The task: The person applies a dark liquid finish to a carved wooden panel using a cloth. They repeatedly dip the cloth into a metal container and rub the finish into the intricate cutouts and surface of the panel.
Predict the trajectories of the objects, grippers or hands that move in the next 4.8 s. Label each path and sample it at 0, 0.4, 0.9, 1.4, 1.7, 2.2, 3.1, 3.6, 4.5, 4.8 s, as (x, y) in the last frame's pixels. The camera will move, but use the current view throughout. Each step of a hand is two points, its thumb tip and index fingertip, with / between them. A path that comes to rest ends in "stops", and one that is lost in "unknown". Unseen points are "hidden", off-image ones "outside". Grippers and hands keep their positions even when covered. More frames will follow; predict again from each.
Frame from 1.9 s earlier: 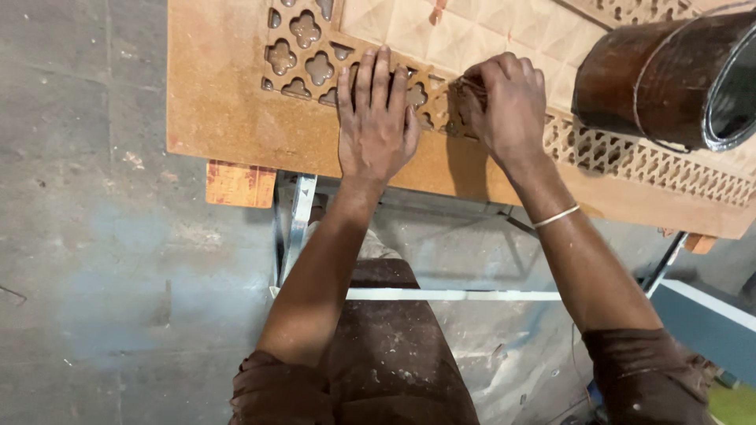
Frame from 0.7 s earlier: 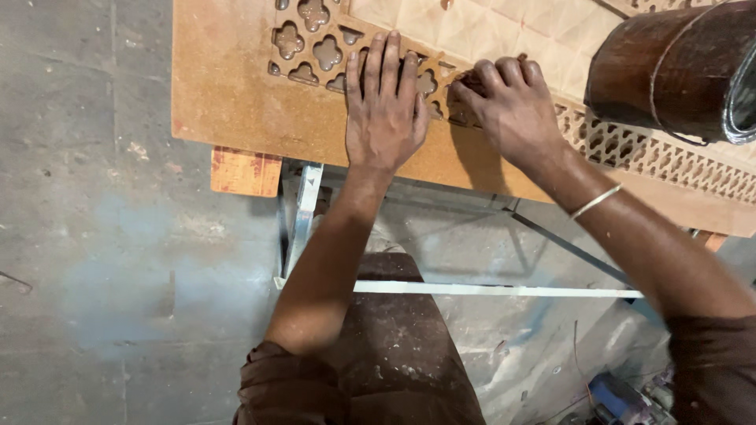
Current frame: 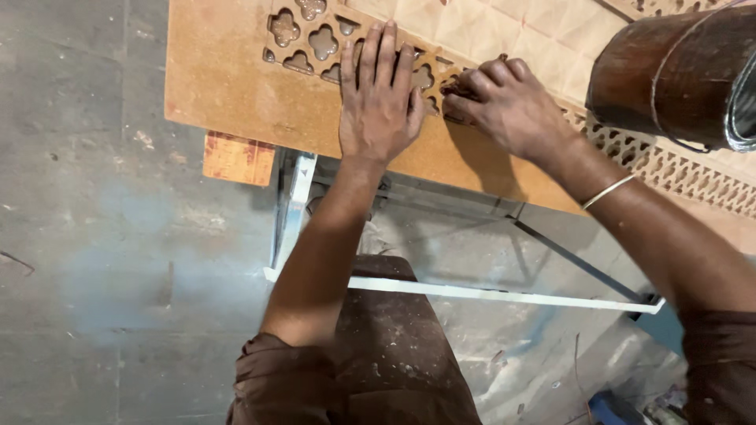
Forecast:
brown stained cloth: (458, 90) (464, 93) (459, 84) (595, 116) outside outside (684, 214) (451, 91) (451, 88) (450, 84)
left hand: (418, 91)/(407, 44) (421, 90)/(407, 42) (423, 91)/(408, 43) (428, 94)/(412, 45) (425, 105)/(408, 59) (437, 111)/(420, 59) (419, 103)/(400, 53) (415, 95)/(394, 40) stops
right hand: (478, 117)/(451, 99) (487, 109)/(459, 82) (458, 80)/(459, 60) (613, 93)/(605, 69) outside outside (701, 192)/(680, 170) (456, 101)/(453, 72) (461, 100)/(448, 69) (455, 97)/(445, 69)

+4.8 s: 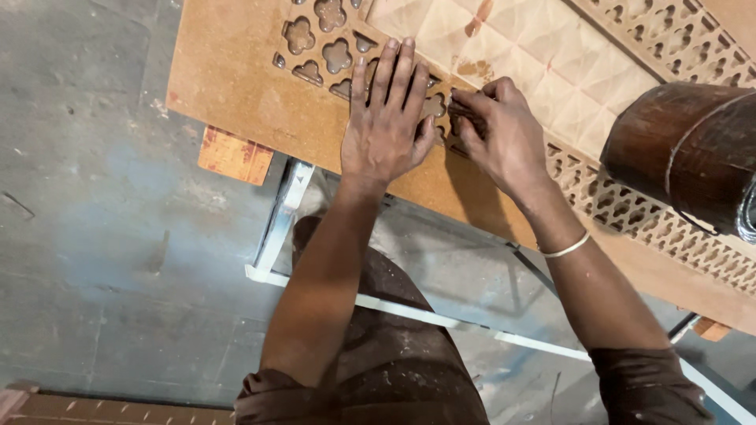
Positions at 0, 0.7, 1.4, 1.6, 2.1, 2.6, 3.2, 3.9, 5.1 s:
brown stained cloth: (465, 116) (478, 108) (459, 98) (449, 114) (431, 84) (492, 136) (497, 119) (506, 118) (468, 107)
left hand: (429, 121)/(418, 63) (427, 119)/(419, 58) (407, 122)/(413, 53) (406, 119)/(409, 53) (403, 120)/(399, 59) (427, 123)/(420, 61) (430, 118)/(421, 57) (430, 114)/(421, 55) (426, 113)/(416, 54)
right hand: (469, 130)/(463, 100) (471, 105)/(475, 92) (471, 127)/(467, 81) (462, 128)/(449, 90) (461, 111)/(442, 73) (506, 157)/(503, 114) (497, 124)/(504, 112) (498, 118)/(504, 105) (483, 121)/(465, 96)

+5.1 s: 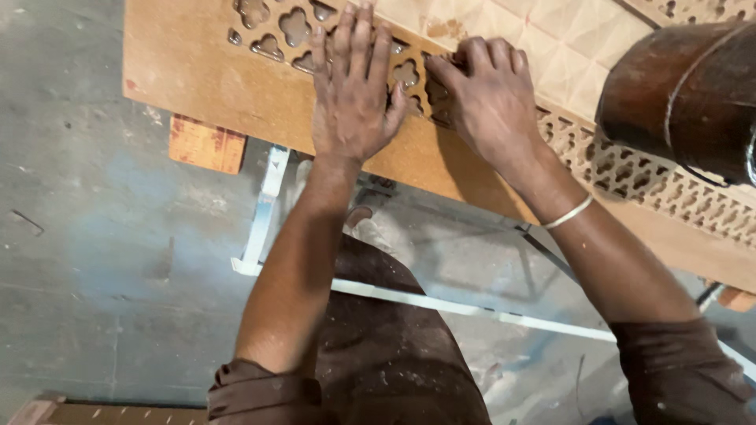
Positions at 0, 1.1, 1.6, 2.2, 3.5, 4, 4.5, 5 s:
brown stained cloth: (442, 73) (473, 105) (477, 104) (480, 93) (507, 126) (473, 133) (480, 133) (484, 124)
right hand: (460, 88)/(438, 62) (485, 127)/(469, 97) (486, 124)/(466, 98) (495, 121)/(471, 94) (494, 137)/(495, 122) (459, 131)/(468, 126) (462, 133)/(476, 121) (508, 147)/(480, 118)

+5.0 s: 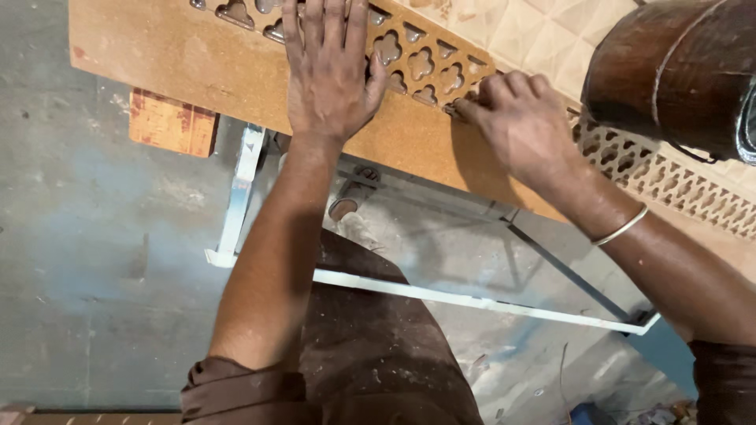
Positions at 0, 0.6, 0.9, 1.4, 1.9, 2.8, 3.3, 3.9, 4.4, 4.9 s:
brown stained cloth: (475, 102) (480, 105) (464, 105) outside (740, 80) (738, 201) (524, 132) (473, 90) (481, 79) (482, 92)
left hand: (374, 50)/outside (371, 44)/outside (368, 45)/outside (393, 85)/(396, 31) (452, 129)/(469, 75) (671, 150)/(658, 73) (432, 95)/(442, 46) (420, 85)/(428, 33) stops
right hand: (500, 126)/(470, 95) (499, 111)/(474, 88) (468, 132)/(459, 95) outside (733, 96)/(739, 64) outside/(752, 184) (516, 148)/(517, 118) (488, 115)/(467, 85) (506, 107)/(476, 78) (499, 117)/(476, 88)

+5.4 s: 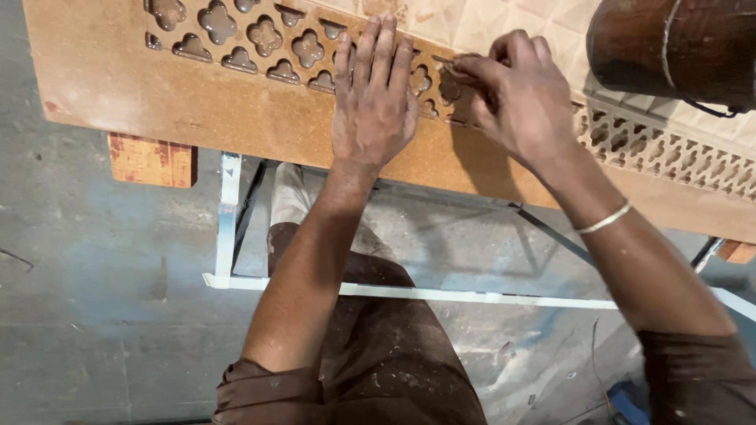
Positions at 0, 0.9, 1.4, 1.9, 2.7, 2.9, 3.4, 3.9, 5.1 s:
brown stained cloth: (465, 80) (461, 79) (485, 82) (458, 84) (507, 85) (481, 79) (500, 81) (481, 79) (498, 91)
right hand: (472, 101)/(460, 68) (474, 97)/(456, 64) (497, 91)/(471, 58) (479, 100)/(462, 62) (490, 79)/(489, 62) (476, 84)/(481, 71) (482, 86)/(488, 72) (472, 74)/(481, 68) (506, 112)/(501, 66)

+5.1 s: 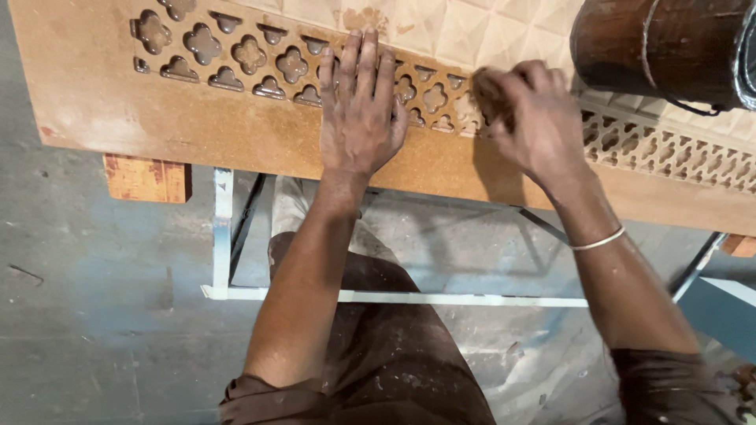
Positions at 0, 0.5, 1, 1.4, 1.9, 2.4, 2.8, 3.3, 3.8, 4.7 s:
brown stained cloth: (489, 94) (481, 88) (578, 92) (662, 96) outside (576, 142) (454, 107) (470, 92) (465, 98) (437, 116)
left hand: (394, 97)/(382, 43) (386, 97)/(379, 35) (387, 98)/(372, 44) (391, 99)/(374, 44) (379, 94)/(362, 40) (380, 91)/(364, 38) (379, 89)/(365, 35) (389, 98)/(379, 54) (384, 95)/(377, 48) (384, 87)/(373, 43)
right hand: (498, 115)/(491, 69) (498, 115)/(485, 71) (692, 94)/(688, 60) (702, 25)/(690, 15) outside (585, 137)/(578, 114) (480, 117)/(456, 96) (483, 106)/(462, 87) (468, 116)/(461, 93) (438, 136)/(429, 114)

